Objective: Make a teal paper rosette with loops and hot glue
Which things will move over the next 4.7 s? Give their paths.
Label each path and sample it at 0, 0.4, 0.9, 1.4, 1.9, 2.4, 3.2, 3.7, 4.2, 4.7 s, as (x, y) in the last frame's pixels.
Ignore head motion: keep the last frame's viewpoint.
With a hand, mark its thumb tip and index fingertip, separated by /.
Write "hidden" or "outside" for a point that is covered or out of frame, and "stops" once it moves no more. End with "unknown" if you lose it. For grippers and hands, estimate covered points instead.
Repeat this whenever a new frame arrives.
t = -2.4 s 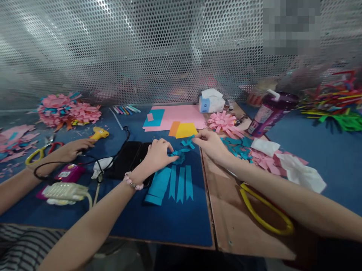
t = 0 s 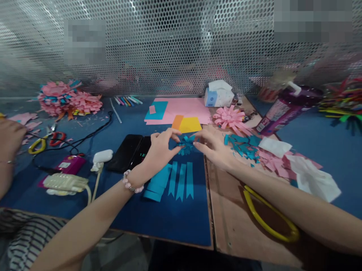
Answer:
teal paper strip: (187, 140) (193, 148) (194, 154) (194, 155) (194, 155) (193, 157) (188, 140) (189, 139) (190, 139) (193, 151)
left hand: (182, 146)/(181, 136) (176, 150)/(184, 145) (176, 156)/(186, 156) (176, 156)/(188, 157) (180, 156)/(187, 156) (180, 156)/(188, 158) (183, 144)/(177, 124) (185, 144)/(178, 128) (186, 144)/(183, 140) (180, 149)/(187, 149)
right hand: (194, 143)/(192, 140) (193, 156)/(196, 142) (196, 162)/(194, 154) (196, 162)/(195, 155) (196, 161)/(195, 155) (196, 162)/(195, 155) (189, 149)/(193, 143) (192, 145)/(195, 147) (196, 146)/(194, 146) (198, 158)/(200, 152)

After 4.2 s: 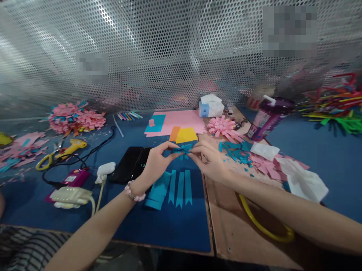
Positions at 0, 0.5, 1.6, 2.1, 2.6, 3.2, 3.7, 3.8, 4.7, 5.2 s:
teal paper strip: (185, 148) (188, 158) (189, 164) (189, 166) (193, 196) (194, 201) (193, 198) (193, 198) (191, 195) (189, 191)
left hand: (182, 153)/(179, 150) (177, 157)/(183, 157) (180, 164)/(184, 162) (179, 165)/(184, 163) (182, 181)/(186, 179) (181, 185)/(187, 183) (184, 185)/(187, 181) (183, 184)/(187, 180) (179, 180)/(184, 179) (181, 176)/(179, 177)
right hand: (191, 154)/(189, 154) (192, 165)/(193, 158) (192, 169)/(190, 164) (191, 173)/(190, 165) (199, 200)/(191, 186) (200, 200)/(191, 190) (193, 202)/(188, 188) (192, 202)/(186, 193) (192, 196)/(185, 182) (191, 192)/(185, 179)

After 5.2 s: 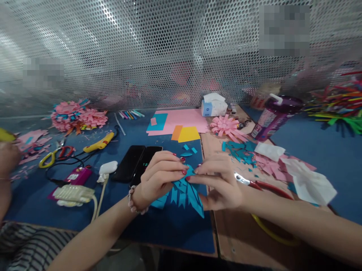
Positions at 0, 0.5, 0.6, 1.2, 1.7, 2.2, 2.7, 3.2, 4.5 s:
teal paper strip: (193, 192) (192, 186) (192, 184) (191, 179) (189, 148) (190, 146) (190, 147) (189, 151) (188, 153)
left hand: (185, 176)/(184, 177) (182, 175)/(183, 175) (182, 175)/(183, 175) (181, 169)/(186, 171) (187, 155)/(183, 156) (186, 154)/(181, 158) (185, 152)/(181, 157) (187, 153)/(184, 155) (185, 156)/(183, 161)
right hand: (195, 193)/(190, 180) (195, 189)/(190, 177) (195, 188)/(191, 175) (195, 181)/(192, 172) (189, 153)/(190, 153) (189, 149)/(191, 153) (189, 149)/(189, 151) (188, 153)/(194, 158) (186, 158)/(195, 162)

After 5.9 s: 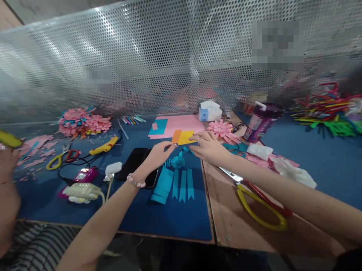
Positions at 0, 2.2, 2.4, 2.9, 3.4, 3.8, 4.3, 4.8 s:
teal paper strip: (175, 145) hidden (121, 126) (169, 138) (170, 142) (151, 128) (149, 132) (151, 134)
yellow hot glue gun: (105, 146) (109, 135) (124, 114) (169, 116) (176, 126) (183, 133) (173, 147) (172, 149)
left hand: (176, 146)/(178, 148) (106, 138)/(100, 138) (120, 128)/(120, 129) (168, 140)/(170, 139) (168, 143)/(169, 143) (148, 131)/(150, 132) (148, 134)/(148, 135) (150, 136)/(150, 137)
right hand: (192, 151)/(190, 150) (188, 151)/(183, 152) (179, 152)/(173, 151) (172, 134)/(167, 122) (177, 130)/(172, 130) (178, 132)/(177, 131) (166, 149)/(164, 156) (165, 152)/(166, 161)

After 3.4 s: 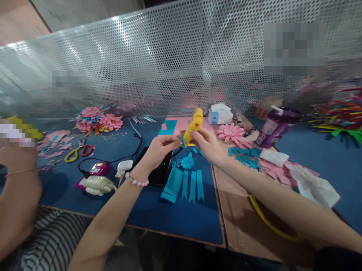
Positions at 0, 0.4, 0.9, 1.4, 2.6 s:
teal paper strip: (183, 142) (164, 128) (161, 131) (163, 134) (162, 135)
yellow hot glue gun: (193, 126) (199, 133) (188, 146) stops
left hand: (181, 142)/(181, 143) (161, 130)/(163, 131) (160, 133)/(160, 134) (162, 135)/(162, 136) (162, 135)/(162, 137)
right hand: (191, 130)/(186, 131) (192, 132)/(190, 131) (178, 149)/(176, 155) (178, 151)/(178, 160) (177, 153)/(179, 164)

